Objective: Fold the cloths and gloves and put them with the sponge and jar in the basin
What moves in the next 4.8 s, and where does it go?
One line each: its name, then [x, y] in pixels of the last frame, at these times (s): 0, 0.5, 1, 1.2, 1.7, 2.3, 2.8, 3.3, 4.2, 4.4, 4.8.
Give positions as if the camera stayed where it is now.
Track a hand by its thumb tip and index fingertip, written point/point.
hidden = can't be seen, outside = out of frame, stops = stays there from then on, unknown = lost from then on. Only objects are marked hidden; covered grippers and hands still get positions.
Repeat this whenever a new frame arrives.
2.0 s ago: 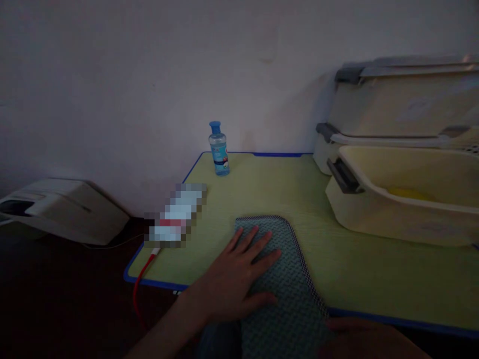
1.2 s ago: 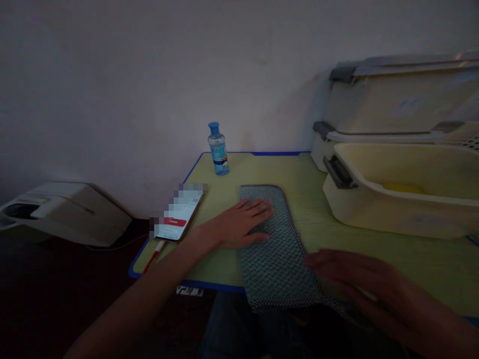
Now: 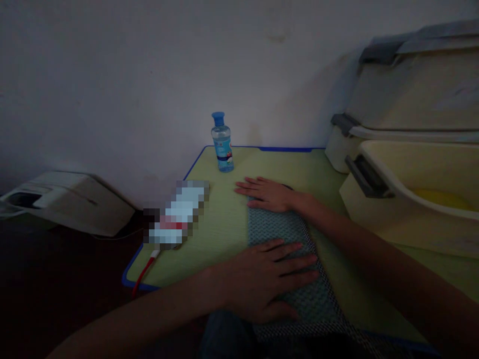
grey-green patterned cloth with loop: [284, 251] [285, 254] [284, 255] [284, 255] [287, 244] [291, 241] [294, 256] [285, 247] [282, 238] stops
left hand: [301, 322]/[318, 275] [282, 325]/[299, 266] [250, 304]/[289, 284] [247, 302]/[286, 283] [258, 274]/[283, 268] [264, 222]/[265, 238] [266, 232]/[269, 256] [264, 229]/[261, 220] [255, 207]/[255, 202] [256, 206]/[255, 199] [254, 205]/[254, 198]

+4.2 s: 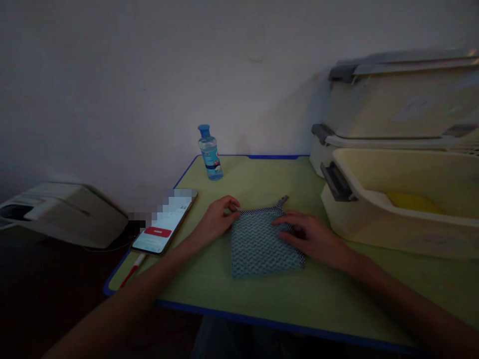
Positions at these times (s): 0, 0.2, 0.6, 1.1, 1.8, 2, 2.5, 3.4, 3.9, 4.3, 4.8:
left hand: [239, 213]/[239, 208] [240, 212]/[239, 205] [239, 211]/[239, 204] [232, 211]/[238, 209] [279, 246]/[283, 213] [282, 249]/[282, 213] [282, 255]/[285, 220] [280, 248]/[285, 220] [278, 247]/[282, 219] [266, 247]/[265, 213] [222, 238]/[220, 219]
right hand: [278, 233]/[268, 227] [279, 230]/[270, 227] [278, 229]/[268, 224] [278, 228]/[268, 221] [277, 226]/[268, 228] [281, 225]/[274, 220] [297, 244]/[295, 239] [310, 264]/[308, 272] [249, 235]/[247, 209] [249, 244]/[249, 206] [251, 237]/[238, 220]

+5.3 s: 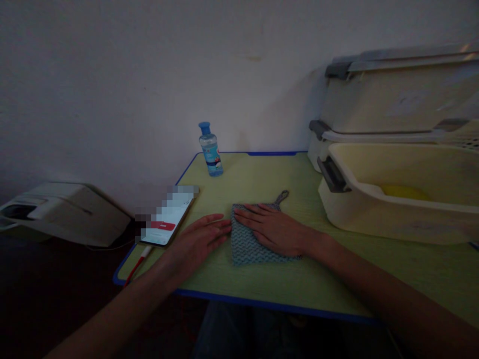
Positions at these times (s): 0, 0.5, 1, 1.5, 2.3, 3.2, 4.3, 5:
grey-green patterned cloth with loop: [262, 234] [262, 234] [262, 233] [261, 235] [258, 235] [259, 234] [247, 217] [252, 215]
left hand: [220, 227]/[222, 216] [223, 224]/[233, 229] [236, 230]/[238, 230] [240, 238]/[251, 241] [242, 236]/[244, 211] [256, 242]/[254, 213] [269, 223]/[266, 198] [272, 221]/[273, 220]
right hand: [252, 232]/[235, 216] [250, 229]/[235, 215] [250, 230]/[235, 215] [248, 228]/[234, 214] [256, 224]/[242, 205] [259, 245]/[255, 215] [287, 218]/[274, 223] [286, 224]/[280, 229]

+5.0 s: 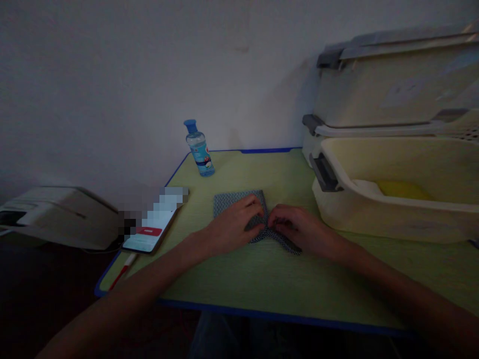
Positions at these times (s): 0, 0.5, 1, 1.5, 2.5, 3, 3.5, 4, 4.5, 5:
left hand: [262, 223]/[263, 221] [261, 236]/[258, 233] [259, 233]/[260, 234] [262, 231]/[260, 232] [239, 194]/[240, 196] [242, 199]/[244, 199] [261, 224]/[268, 219] [265, 227]/[264, 203] unknown
right hand: [277, 225]/[271, 231] [271, 229]/[267, 234] [272, 231]/[268, 237] [267, 230]/[264, 237] [256, 227]/[254, 226] [251, 229]/[237, 229] [262, 229]/[273, 228] [267, 228]/[263, 231] [280, 230]/[272, 240] [262, 206]/[251, 196]

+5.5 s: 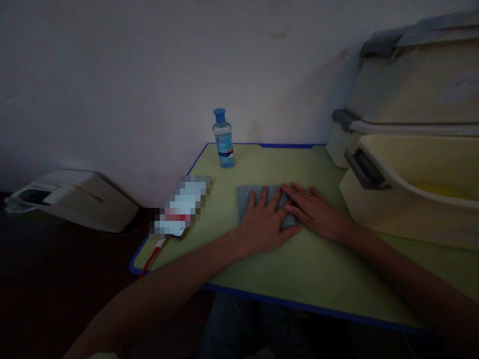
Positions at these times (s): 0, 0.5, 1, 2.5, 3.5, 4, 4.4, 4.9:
grey-green patterned cloth with loop: [266, 208] [268, 206] [268, 205] [266, 206] [288, 203] [277, 199] [281, 203] [282, 200]
left hand: [301, 230]/[291, 199] [300, 228]/[293, 195] [303, 225]/[282, 188] [280, 213]/[283, 200] [298, 214]/[306, 201] unknown
right hand: [284, 208]/[278, 187] [285, 214]/[280, 182] [282, 220]/[279, 184] [295, 219]/[295, 224] [325, 188]/[300, 189] [305, 189]/[304, 172] [301, 194]/[307, 181] [299, 194]/[299, 192]

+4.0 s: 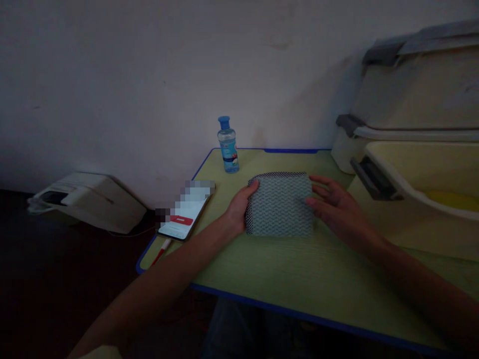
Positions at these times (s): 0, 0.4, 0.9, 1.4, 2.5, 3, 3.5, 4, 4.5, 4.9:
grey-green patterned cloth with loop: [279, 204] [284, 209] [284, 206] [290, 204] [290, 203] [290, 202] [290, 201] [291, 200] [294, 205] [294, 204]
right hand: [307, 195]/[307, 178] [303, 200]/[309, 187] [301, 201]/[301, 198] [300, 203]/[299, 202] [304, 205]/[299, 199] [304, 205]/[299, 199] unknown

